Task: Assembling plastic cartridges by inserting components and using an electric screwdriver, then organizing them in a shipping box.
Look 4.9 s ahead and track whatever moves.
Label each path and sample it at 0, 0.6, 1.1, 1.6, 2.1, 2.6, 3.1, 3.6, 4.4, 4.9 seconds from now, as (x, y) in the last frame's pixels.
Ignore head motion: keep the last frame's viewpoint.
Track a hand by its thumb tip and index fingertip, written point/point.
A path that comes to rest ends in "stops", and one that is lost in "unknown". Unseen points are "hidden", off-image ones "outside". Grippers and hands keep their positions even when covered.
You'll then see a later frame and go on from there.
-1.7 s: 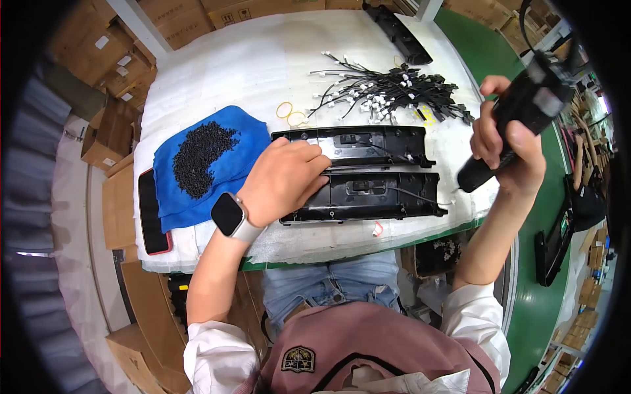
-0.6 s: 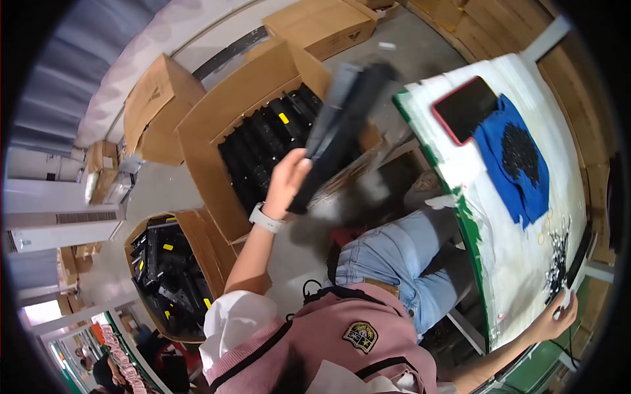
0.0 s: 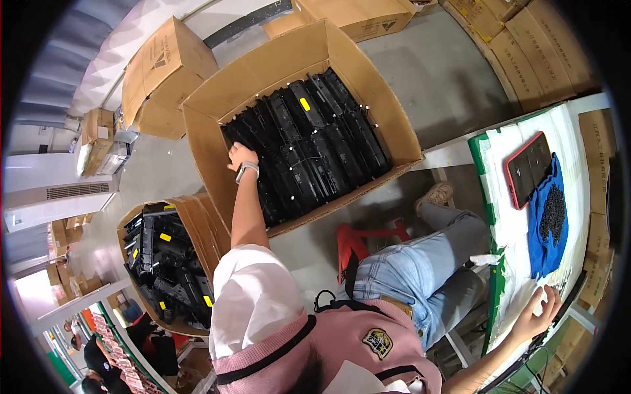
black electric screwdriver: (518, 362) (518, 362) (518, 362) (518, 362) (518, 362) (518, 362) (518, 362) (518, 362) (518, 362) (502, 375)
black plastic cartridge: (573, 311) (573, 311) (573, 311) (573, 311) (573, 311) (573, 311) (573, 311) (570, 299) (519, 331) (518, 334)
left hand: (249, 150)/(240, 145) (275, 154)/(267, 144) (258, 156)/(252, 155) (243, 157)/(239, 162) (243, 163)/(234, 162) (253, 159)/(250, 162) (259, 140)/(250, 129) (492, 201)/(500, 191) (557, 217)/(558, 214) (565, 221)/(565, 218)
right hand: (544, 290)/(548, 287) (531, 283)/(534, 280) (535, 284)/(538, 281) (541, 287)/(544, 284) (541, 286)/(543, 283) (537, 290)/(543, 288) (523, 288)/(530, 284) (563, 303)/(566, 304) (502, 364)/(513, 359) (508, 367)/(513, 370)

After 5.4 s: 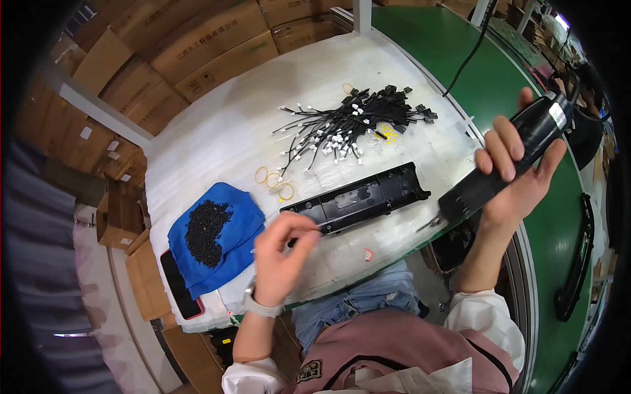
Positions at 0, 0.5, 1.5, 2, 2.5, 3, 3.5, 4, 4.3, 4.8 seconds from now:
black electric screwdriver: (505, 160) (477, 208) (490, 210) (500, 209) (497, 214) (499, 225) (492, 229) (489, 230) (490, 232) (494, 233)
black cable with connectors: hidden hidden hidden (350, 89) (340, 63) (314, 149) (334, 206) (336, 202) (337, 199) (339, 195)
left hand: (312, 236)/(312, 232) (359, 249)/(358, 244) (338, 107)/(341, 104) (345, 93)/(341, 90) (340, 61)/(338, 59) (321, 157)/(323, 145) (316, 212)/(335, 206) (337, 220)/(341, 205) (335, 211)/(343, 197) (339, 196)/(349, 181)
right hand: (563, 148)/(515, 87) (537, 213)/(508, 170) (532, 218)/(498, 188) (531, 216)/(505, 194) (532, 223)/(503, 195) (532, 237)/(513, 202) (526, 249)/(502, 209) (524, 248)/(498, 209) (524, 250)/(498, 211) (528, 253)/(504, 213)

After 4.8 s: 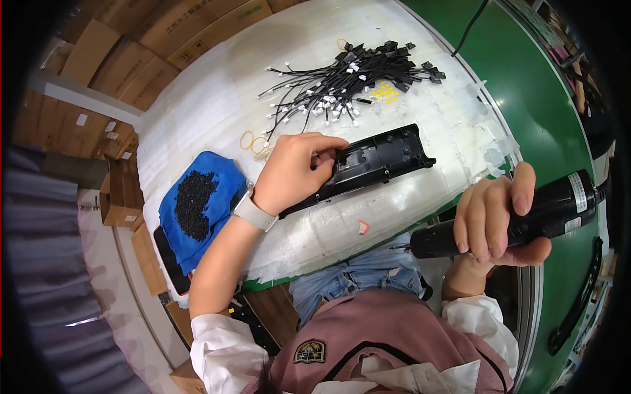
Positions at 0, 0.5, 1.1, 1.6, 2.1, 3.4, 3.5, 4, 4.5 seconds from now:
black electric screwdriver: (508, 219) (511, 215) (479, 111) (388, 65) (366, 66) (420, 78) (423, 81) (437, 111) (410, 89)
black plastic cartridge: (350, 166) (350, 166) (349, 165) (343, 172) (340, 173) (304, 180) (304, 180) (304, 180) (298, 181)
black cable with connectors: (330, 161) (345, 164) hidden hidden hidden hidden hidden hidden hidden
left hand: (330, 161)/(342, 144) (339, 164)/(336, 158) (342, 168)/(334, 164) (338, 170)/(334, 166) (339, 169)/(334, 165) (195, 189)/(195, 185) (194, 189)/(194, 185) (307, 201)/(313, 192) (315, 209)/(305, 174)
right hand: (546, 253)/(522, 197) (549, 256)/(524, 192) (488, 110)/(419, 48) (330, 71)/(325, 58) (306, 90)/(312, 78) (405, 81)/(363, 57) (410, 80)/(364, 55) (501, 80)/(401, 29) (434, 36)/(351, 26)

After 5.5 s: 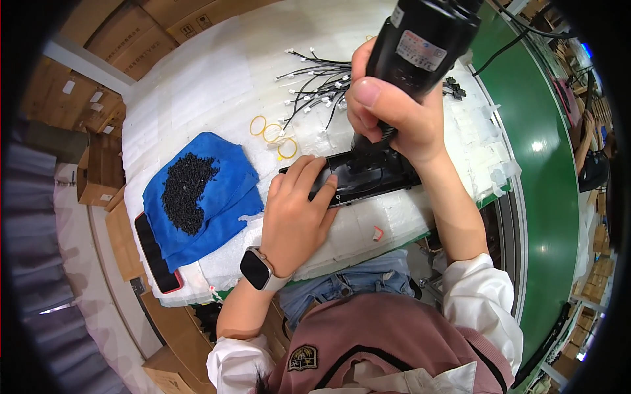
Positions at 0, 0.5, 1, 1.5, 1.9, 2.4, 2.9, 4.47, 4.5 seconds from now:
black electric screwdriver: (406, 71) (483, 100) (480, 118) (444, 152) stops
black plastic cartridge: (355, 177) (371, 177) (305, 264) (221, 362) (266, 347) (261, 358) (264, 345) hidden hidden
left hand: (333, 209)/(336, 180) (337, 205)/(341, 168) (317, 251)/(269, 226) (243, 346)/(243, 347) (283, 322)/(285, 326) (293, 336)/(294, 333) (266, 336)/(265, 343) (268, 319)/(271, 321) (266, 318)/(269, 321)
right hand: (350, 88)/(359, 90) (475, 101)/(443, 66) (475, 121)/(486, 105) (317, 103)/(316, 75) (283, 150)/(276, 125) (265, 221)/(253, 217) (278, 196)/(275, 192) (261, 236)/(248, 232) (262, 236)/(248, 231)

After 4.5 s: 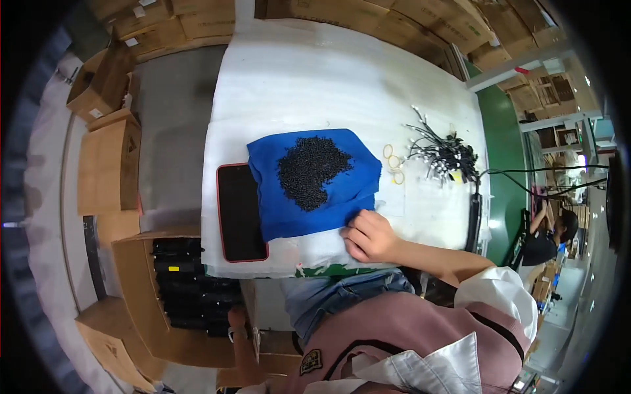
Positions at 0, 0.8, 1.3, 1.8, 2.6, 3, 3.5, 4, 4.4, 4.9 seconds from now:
stack of black plastic cartridges: hidden hidden hidden hidden (315, 393) (305, 386) (296, 388) (290, 390) (289, 384) (286, 382)
red stool with woven cushion: (294, 287) (294, 287) (354, 331) (357, 330) (372, 316) stops
left hand: (242, 305)/(243, 308) (365, 341)/(366, 340) (366, 336)/(367, 333) (332, 368)/(332, 365) (313, 392)/(322, 389) (300, 387)/(303, 382) (288, 388)/(298, 379) (288, 381)/(301, 378) (288, 379)/(301, 374) (292, 386)/(289, 382)
right hand: (352, 237)/(349, 230) (349, 235)/(344, 232) (325, 287)/(317, 291) (287, 385)/(285, 389) outside (280, 393)/outside (272, 392)/outside outside outside/(284, 390) (270, 386)/(274, 385)

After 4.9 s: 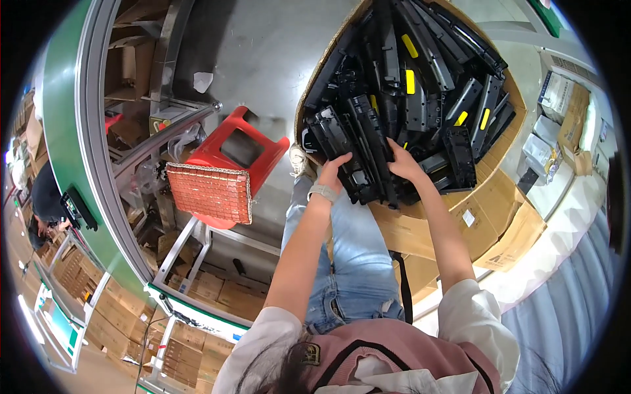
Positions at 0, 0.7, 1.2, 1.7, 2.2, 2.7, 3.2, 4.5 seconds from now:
stack of black plastic cartridges: (355, 150) (355, 163) (348, 235) (255, 280) (219, 332) (257, 356) (261, 340) hidden
left hand: (348, 154)/(350, 150) (345, 166)/(352, 162) (325, 253)/(338, 222) (266, 303)/(259, 270) (225, 344)/(219, 331) (258, 360)/(259, 352) (270, 343)/(275, 341) (213, 303)/(201, 302)
right hand: (382, 161)/(383, 135) (379, 181)/(377, 152) (372, 270)/(383, 238) (297, 310)/(284, 293) (212, 327)/(213, 322) (248, 352)/(252, 351) (249, 342)/(243, 340) (326, 247)/(326, 237)

